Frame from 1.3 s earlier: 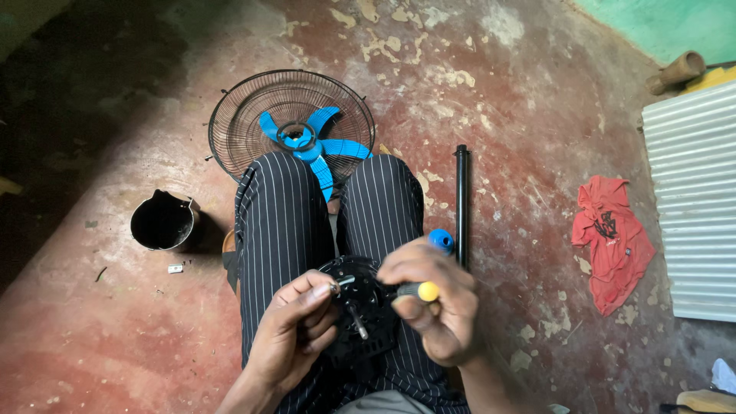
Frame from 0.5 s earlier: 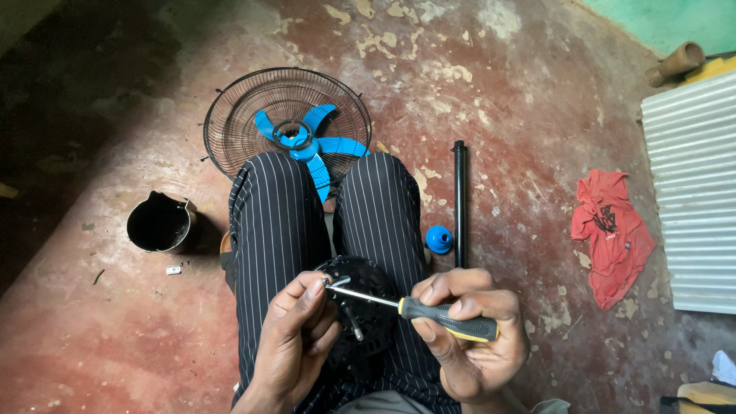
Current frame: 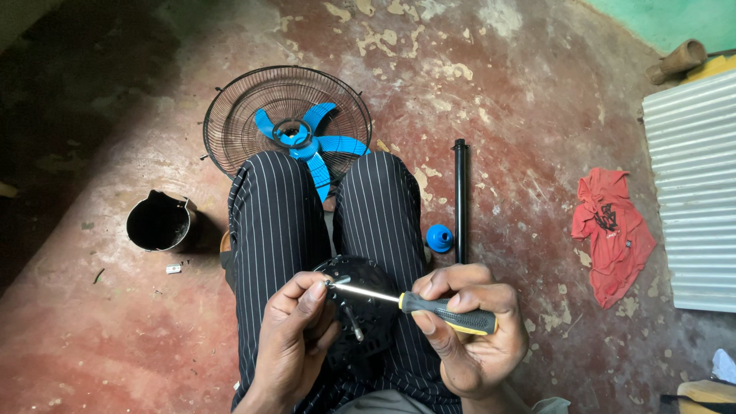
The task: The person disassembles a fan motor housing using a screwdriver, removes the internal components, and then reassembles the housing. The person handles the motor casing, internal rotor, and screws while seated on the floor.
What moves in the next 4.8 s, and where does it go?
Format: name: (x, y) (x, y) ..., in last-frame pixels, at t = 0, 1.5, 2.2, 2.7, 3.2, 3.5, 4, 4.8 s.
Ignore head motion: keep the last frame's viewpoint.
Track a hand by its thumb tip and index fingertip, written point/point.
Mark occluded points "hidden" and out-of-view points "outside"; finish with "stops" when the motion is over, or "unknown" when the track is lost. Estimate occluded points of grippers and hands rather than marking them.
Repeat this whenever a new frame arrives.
grey and yellow screwdriver: (416, 304) (403, 313) (407, 309) (421, 312) (404, 311) (395, 307) (369, 310) (362, 303)
small silver screw: (327, 283) (318, 284) (321, 282) (340, 289) (345, 291) (344, 286) (340, 285) hidden
left hand: (316, 282)/(332, 288) (312, 290)/(323, 285) (312, 287)/(324, 284) (281, 285)/(290, 278) (299, 285)/(299, 272) (302, 283)/(300, 269) (334, 300)/(332, 279) (332, 301)/(341, 281)
right hand: (424, 314)/(456, 300) (402, 330)/(423, 315) (410, 329)/(430, 308) (423, 329)/(448, 306) (399, 322)/(416, 309) (390, 319)/(403, 305) (380, 344)/(376, 333) (365, 331)/(371, 321)

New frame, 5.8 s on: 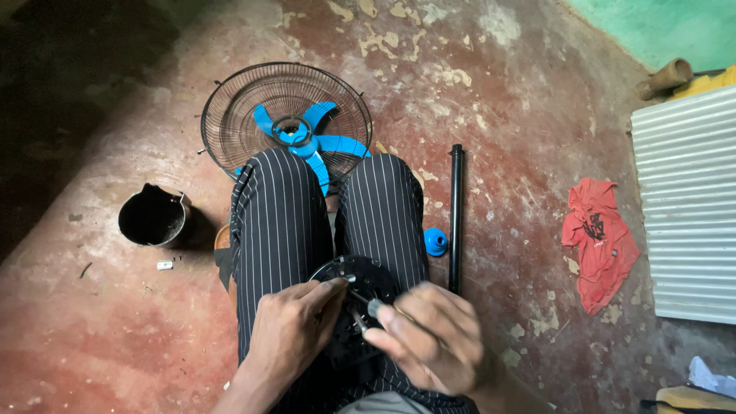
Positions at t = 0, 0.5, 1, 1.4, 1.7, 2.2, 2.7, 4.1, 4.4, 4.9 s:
right hand: (365, 337)/(379, 310) (364, 334)/(387, 315) (362, 338)/(373, 305) (364, 318)/(384, 291) (357, 326)/(377, 309) (374, 329)/(383, 298) (357, 315)/(372, 285) (369, 332)/(381, 304) (360, 329)/(384, 303) (367, 317)/(389, 298)

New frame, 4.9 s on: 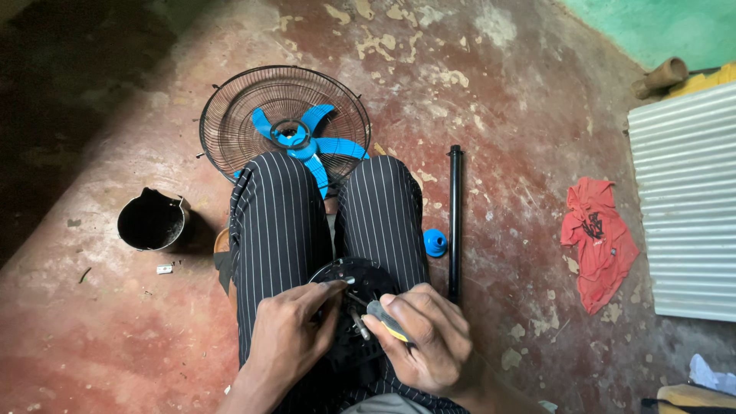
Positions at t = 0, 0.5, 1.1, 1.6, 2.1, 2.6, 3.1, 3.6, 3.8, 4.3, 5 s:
grey and yellow screwdriver: (379, 313) (375, 317) (383, 314) (382, 313) (375, 313) (378, 307) (360, 304) (379, 314) (398, 313) (375, 312) (382, 303)
left hand: (335, 303)/(341, 282) (344, 301)/(345, 285) (341, 301)/(343, 286) (339, 297)/(343, 284) (341, 298)/(343, 284) (339, 299)/(343, 284) (340, 300)/(344, 284) (314, 272)/(312, 262) (326, 281)/(313, 281) (326, 281)/(309, 279) (326, 281)/(305, 284)
right hand: (366, 317)/(387, 298) (364, 329)/(378, 305) (372, 324)/(392, 298) (367, 320)/(390, 299) (350, 318)/(372, 299) (387, 329)/(385, 291) (364, 332)/(364, 302) (356, 339)/(371, 290) (379, 324)/(369, 297) (382, 333)/(383, 301) (385, 326)/(395, 301)

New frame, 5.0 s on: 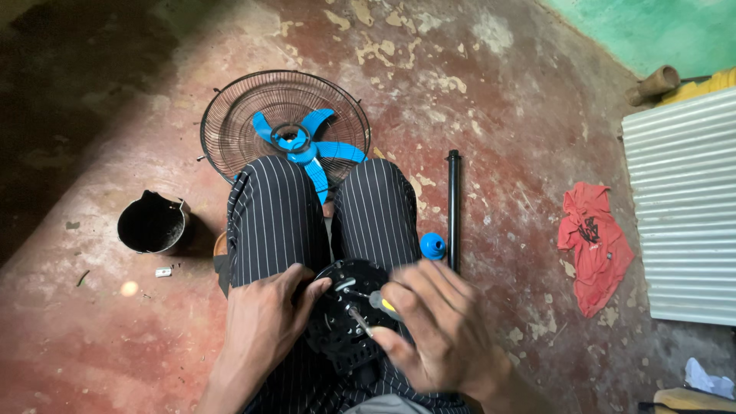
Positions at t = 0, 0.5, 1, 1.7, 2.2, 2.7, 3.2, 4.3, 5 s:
grey and yellow screwdriver: (381, 302) (375, 304) (363, 304) (372, 305) (378, 306) (375, 305) (374, 311) (368, 319) (375, 310)
right hand: (384, 325)/(393, 300) (364, 336)/(367, 309) (359, 318)/(362, 301) (358, 312)/(352, 310) (351, 306)/(383, 284) (367, 331)/(363, 311) (346, 307)/(374, 285) (351, 324)/(362, 308) (350, 316)/(363, 288)

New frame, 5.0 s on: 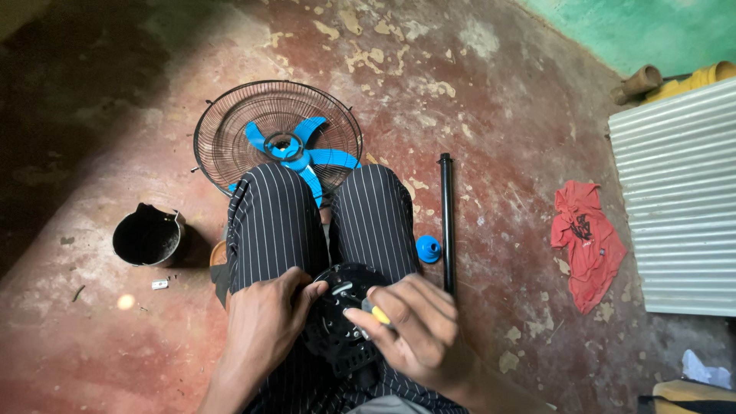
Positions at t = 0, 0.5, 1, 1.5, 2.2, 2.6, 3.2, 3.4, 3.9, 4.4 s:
grey and yellow screwdriver: (374, 309) (365, 310) (366, 310) (420, 292) (349, 323) (376, 308) (418, 284) (402, 295) (408, 286) (414, 277)
small silver screw: hidden hidden hidden hidden (304, 316) (305, 321) (364, 285) (345, 289) (334, 289) (319, 278)
left hand: (322, 284)/(304, 289) (321, 283)/(302, 288) (319, 284)/(300, 288) (285, 278)/(294, 283) (234, 284)/(311, 253) (247, 283)/(322, 254) (289, 278)/(305, 281) (330, 288)/(352, 286) (323, 286)/(340, 294) (312, 280)/(320, 287)
right hand: (349, 315)/(362, 288) (348, 325)/(364, 294) (354, 319)/(366, 288) (442, 303)/(461, 278) (325, 330)/(322, 314) (312, 330)/(313, 315) (372, 288)/(373, 277) (356, 294)/(355, 278) (354, 301)/(345, 292) (440, 289)/(438, 270)

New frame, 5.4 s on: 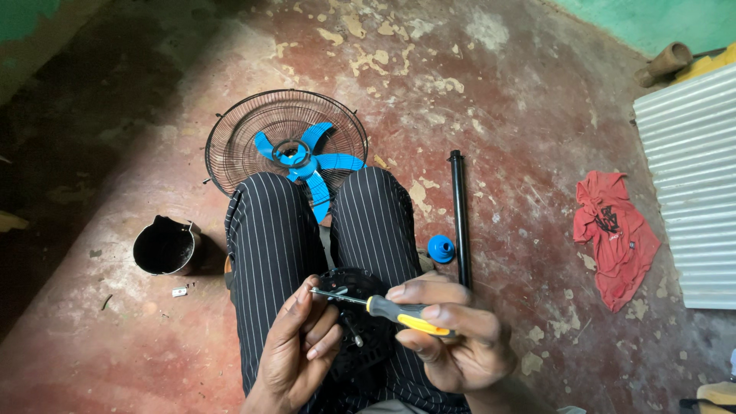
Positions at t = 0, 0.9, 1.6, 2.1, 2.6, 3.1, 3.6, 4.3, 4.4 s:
grey and yellow screwdriver: (389, 309) (379, 300) (404, 294) (397, 301) (390, 303) (393, 308) (393, 309) (375, 340) (374, 342)
small silver screw: (313, 290) (299, 289) (303, 287) (306, 298) (308, 301) (308, 299) (308, 300) (297, 308) (294, 309)
left hand: (302, 291)/(317, 285) (288, 288)/(309, 285) (292, 287)/(301, 279) (300, 303)/(302, 291) (304, 304)/(303, 294) (305, 303)/(302, 293) (306, 304)/(304, 294) (298, 311)/(293, 299) (293, 312)/(289, 301)
right hand: (410, 340)/(435, 311) (407, 324)/(427, 294) (440, 308)/(458, 283) (435, 319)/(452, 289) (425, 321)/(440, 293) (428, 331)/(442, 305) (427, 335)/(443, 308) (385, 377)/(431, 365) (381, 379)/(431, 368)

